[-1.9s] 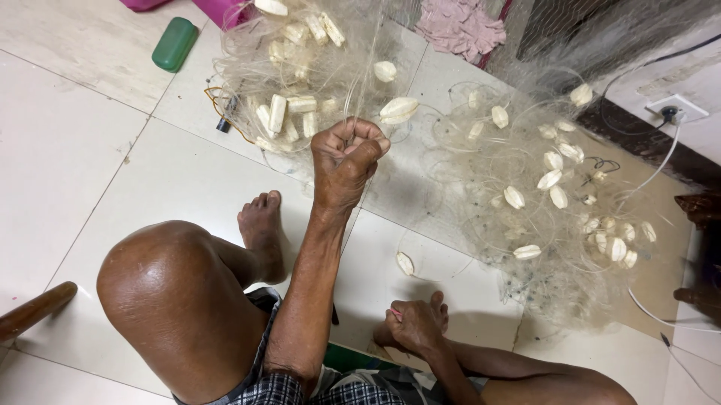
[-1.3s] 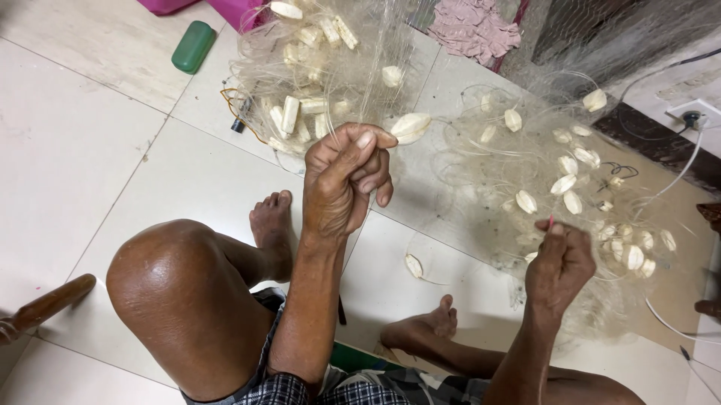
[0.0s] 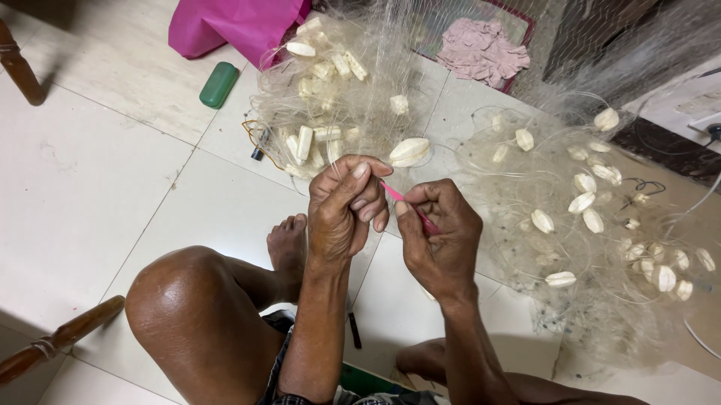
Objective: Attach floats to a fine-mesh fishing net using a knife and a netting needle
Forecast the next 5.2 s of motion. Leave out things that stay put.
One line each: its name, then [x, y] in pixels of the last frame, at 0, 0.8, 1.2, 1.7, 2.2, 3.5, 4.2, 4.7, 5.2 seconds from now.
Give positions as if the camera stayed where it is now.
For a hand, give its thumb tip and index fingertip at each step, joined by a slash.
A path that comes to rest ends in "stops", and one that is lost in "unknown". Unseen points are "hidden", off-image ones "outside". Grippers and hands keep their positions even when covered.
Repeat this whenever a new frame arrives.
pink netting needle: [410, 208] [557, 214] [524, 280] [677, 284] [693, 259] hidden hidden [682, 252] [454, 216]
white oval float: [409, 152] [396, 145] [382, 148] [373, 146] [374, 140] [400, 140] [412, 142] [407, 150] [405, 153]
fine-mesh fishing net: [370, 107] [365, 107] [336, 109] [323, 107] [329, 108] [350, 104] [368, 104] [364, 109] [363, 116]
left hand: [361, 169]/[383, 169] [360, 168]/[375, 165] [331, 161]/[349, 160] [316, 158]/[335, 157] [317, 153]/[333, 152] [343, 159]/[353, 155] [385, 185]/[381, 175] [382, 193]/[380, 189] [395, 207]/[394, 195]
right hand: [406, 200]/[408, 201] [582, 182]/[572, 184] [494, 292]/[493, 274] [649, 326]/[638, 318] [634, 314]/[628, 307] unknown

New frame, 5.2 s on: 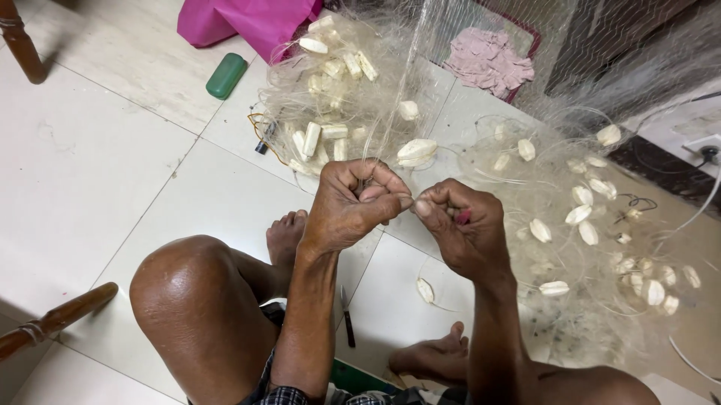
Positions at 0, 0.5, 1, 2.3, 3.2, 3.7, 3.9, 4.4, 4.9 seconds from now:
pink netting needle: [462, 216] [439, 209] [419, 203] [416, 201] [464, 196] [489, 198] [487, 197] [479, 220] [483, 240]
white oval float: [417, 152] [416, 164] hidden [397, 168] [413, 155] [422, 157] [424, 160] [423, 156] [416, 142]
fine-mesh fishing net: [377, 113] [369, 109] [361, 114] [362, 118] [375, 112] [385, 103] stops
left hand: [404, 204]/[403, 193] [366, 170]/[383, 169] [361, 172]/[376, 177] [356, 176]/[364, 171] [358, 172]/[362, 166] [380, 191]/[375, 172] [386, 194]/[380, 174] [386, 191]/[380, 176] [392, 188]/[381, 172]
right hand: [419, 203]/[417, 209] [424, 177]/[413, 175] [407, 168]/[391, 163] [402, 175]/[402, 170] [418, 198]/[418, 205] [446, 180]/[444, 182] [449, 169]/[443, 170] [444, 198]/[437, 198] [444, 219]/[436, 220]

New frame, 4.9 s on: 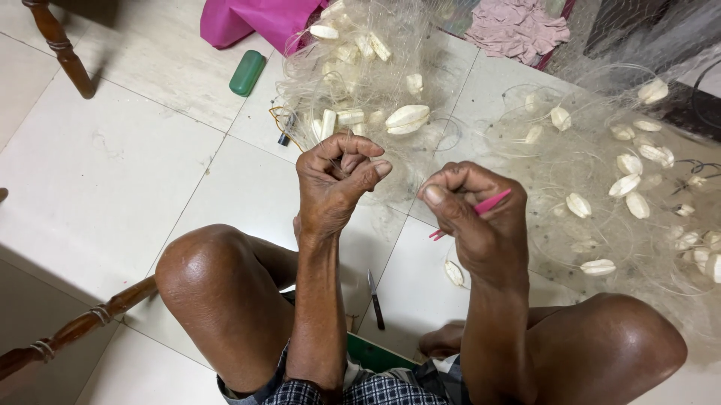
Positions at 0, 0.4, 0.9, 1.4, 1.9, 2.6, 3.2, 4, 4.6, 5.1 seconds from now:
pink netting needle: [473, 211] [433, 249] [531, 246] [430, 176] [413, 183] [538, 260] [457, 177] [473, 190] [474, 192] [473, 198]
white oval float: [408, 118] [405, 113] [426, 138] [421, 143] [417, 146] [392, 140] [387, 135] [427, 155] stops
fine-mesh fishing net: [374, 79] [377, 80] [358, 90] [364, 92] [354, 94] [352, 98] [357, 95] [365, 102] [374, 101] [375, 102]
left hand: [387, 166]/[375, 151] [388, 160]/[378, 152] [366, 160]/[366, 159] [374, 163]/[379, 161] [377, 162]/[383, 164] [391, 164]/[390, 167] [396, 166]/[390, 169] [381, 175]/[391, 170] [394, 183]/[391, 171] [389, 176]/[390, 171]
right hand: [432, 192]/[426, 194] [387, 218]/[386, 221] [545, 232]/[522, 235] [395, 158]/[403, 160] [389, 171]/[398, 165] [586, 251]/[578, 247] [415, 169]/[417, 174] [440, 161]/[445, 170] [439, 166]/[444, 174] [439, 175]/[446, 184]

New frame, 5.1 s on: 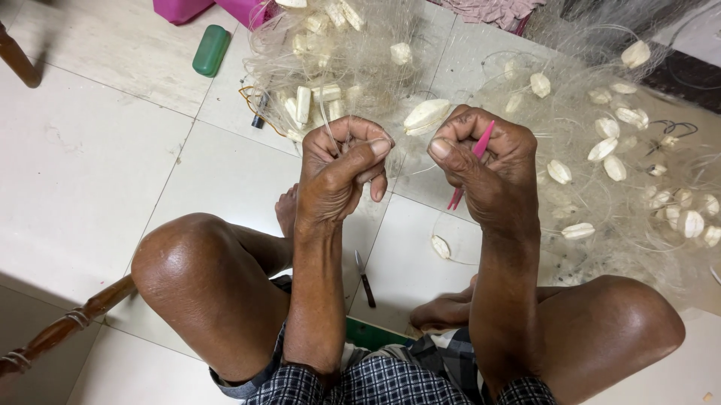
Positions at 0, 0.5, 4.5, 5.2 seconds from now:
pink netting needle: [472, 163] [480, 153] outside [441, 134]
white oval float: [426, 116] [420, 117] [383, 104] [374, 98]
fine-mesh fishing net: [363, 63] [359, 63] [342, 65] [341, 59]
left hand: [382, 145]/[382, 140] [381, 148]/[379, 147] [371, 153]/[368, 152] [369, 145]/[369, 143]
right hand: [436, 140]/[443, 150] [431, 155]/[435, 157] [664, 112]/[692, 66] [382, 144]/[391, 147]

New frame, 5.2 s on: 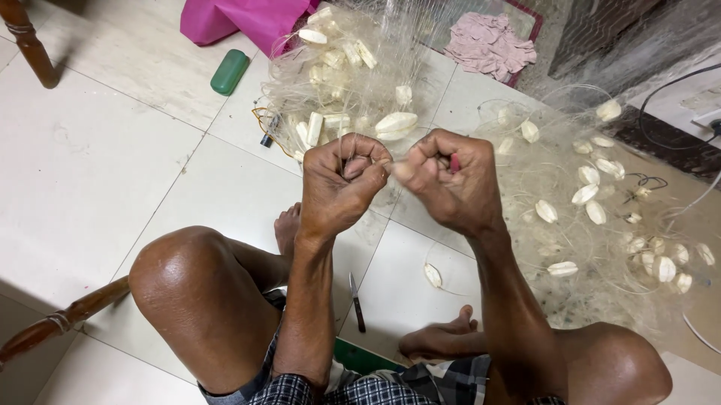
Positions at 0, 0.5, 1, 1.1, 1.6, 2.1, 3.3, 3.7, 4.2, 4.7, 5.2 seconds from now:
pink netting needle: [455, 163] [472, 216] [468, 197] [467, 193] [463, 173] [443, 169] [437, 173] [418, 177] [423, 176] [415, 179] [412, 172]
white oval float: [395, 126] [393, 119] [416, 128] [424, 131] [435, 141] [425, 141] [426, 151] [426, 148] [426, 145] [426, 145] [417, 136]
left hand: [387, 168]/[388, 166] [376, 166]/[374, 160] [401, 165]/[398, 165] [389, 152]/[396, 159] [385, 147]/[397, 156] [380, 151]/[396, 158] [371, 154]/[387, 164] [371, 155]/[387, 161] [348, 160]/[397, 156] [382, 154]/[400, 158] [391, 154]/[406, 156]
right hand: [401, 168]/[408, 171] [448, 187]/[442, 202] [438, 193]/[410, 176] [459, 183]/[413, 188] [441, 153]/[447, 144] [418, 147]/[427, 143] [421, 154]/[427, 146] [412, 160]/[416, 149] [417, 156]/[422, 149] [420, 160]/[429, 151] [385, 239]/[408, 147]

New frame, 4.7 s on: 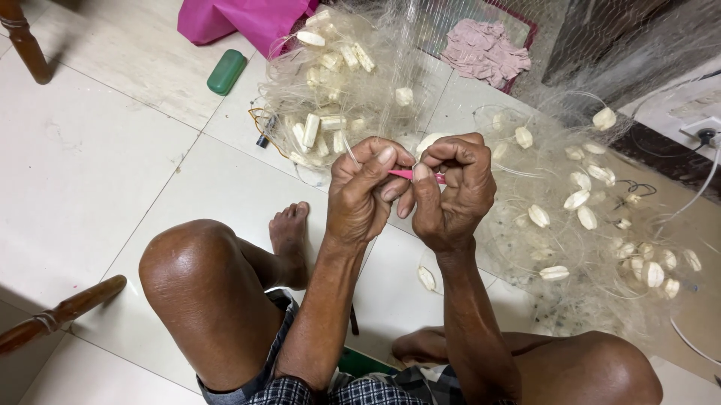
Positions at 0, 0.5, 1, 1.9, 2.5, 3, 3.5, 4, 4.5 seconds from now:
pink netting needle: [419, 175] [419, 167] [550, 295] outside [670, 282] [672, 134] [491, 162] [475, 181] [477, 186]
white oval float: [429, 143] [421, 134] [416, 135] [418, 141] [413, 126] [452, 127] [464, 132] [477, 137] [463, 138]
fine-mesh fishing net: [376, 94] [379, 91] [379, 91] [363, 94] [378, 93] [424, 86] [440, 84] [442, 81] [428, 83]
left hand: [386, 150]/[404, 155] [395, 151]/[408, 153] [403, 152]/[415, 156] [383, 150]/[392, 154] [389, 148]/[393, 145] [408, 154]/[412, 146] [414, 162]/[427, 154] [386, 149]/[404, 144] [392, 156]/[400, 151]
right hand: [425, 156]/[434, 148] [394, 232]/[415, 142] [449, 184]/[436, 175] [640, 372]/[628, 360] unknown

